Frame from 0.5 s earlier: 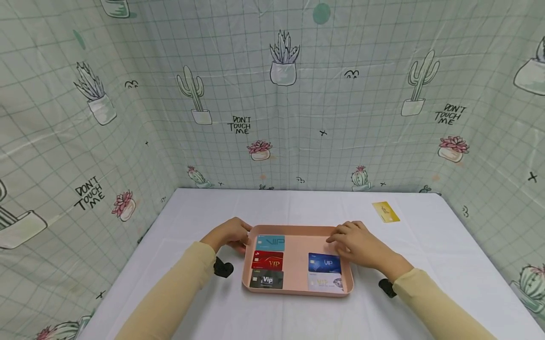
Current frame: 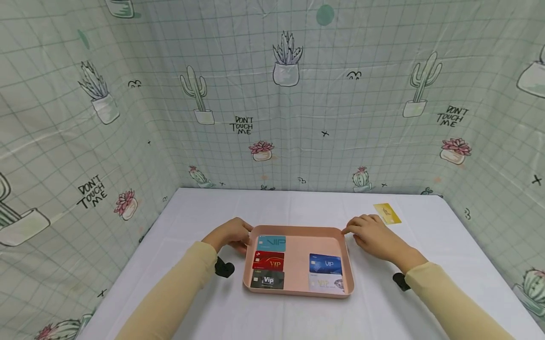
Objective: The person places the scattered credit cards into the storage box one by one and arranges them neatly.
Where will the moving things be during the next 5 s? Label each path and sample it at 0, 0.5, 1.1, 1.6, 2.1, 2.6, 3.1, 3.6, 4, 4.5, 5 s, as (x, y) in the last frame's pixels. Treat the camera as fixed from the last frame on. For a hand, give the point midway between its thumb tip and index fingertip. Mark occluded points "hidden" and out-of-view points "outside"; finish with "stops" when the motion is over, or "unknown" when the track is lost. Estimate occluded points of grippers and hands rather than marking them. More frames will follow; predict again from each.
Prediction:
gold credit card: (387, 213) (387, 213) (388, 214) (390, 220) (388, 225) (385, 235) (385, 237) (384, 240) (379, 237) (363, 231) (346, 230)
right hand: (349, 234) (370, 227) (381, 226) (379, 234) (378, 237) (385, 229) (391, 237) (390, 242) (383, 238) (367, 232) (351, 230)

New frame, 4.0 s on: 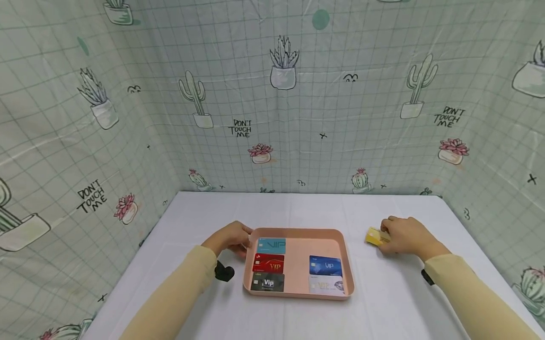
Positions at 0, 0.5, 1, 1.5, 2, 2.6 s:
gold credit card: (378, 238) (361, 232) (345, 231) (328, 239) (319, 245) hidden
right hand: (382, 239) (366, 233) (350, 231) (331, 240) (324, 244) unknown

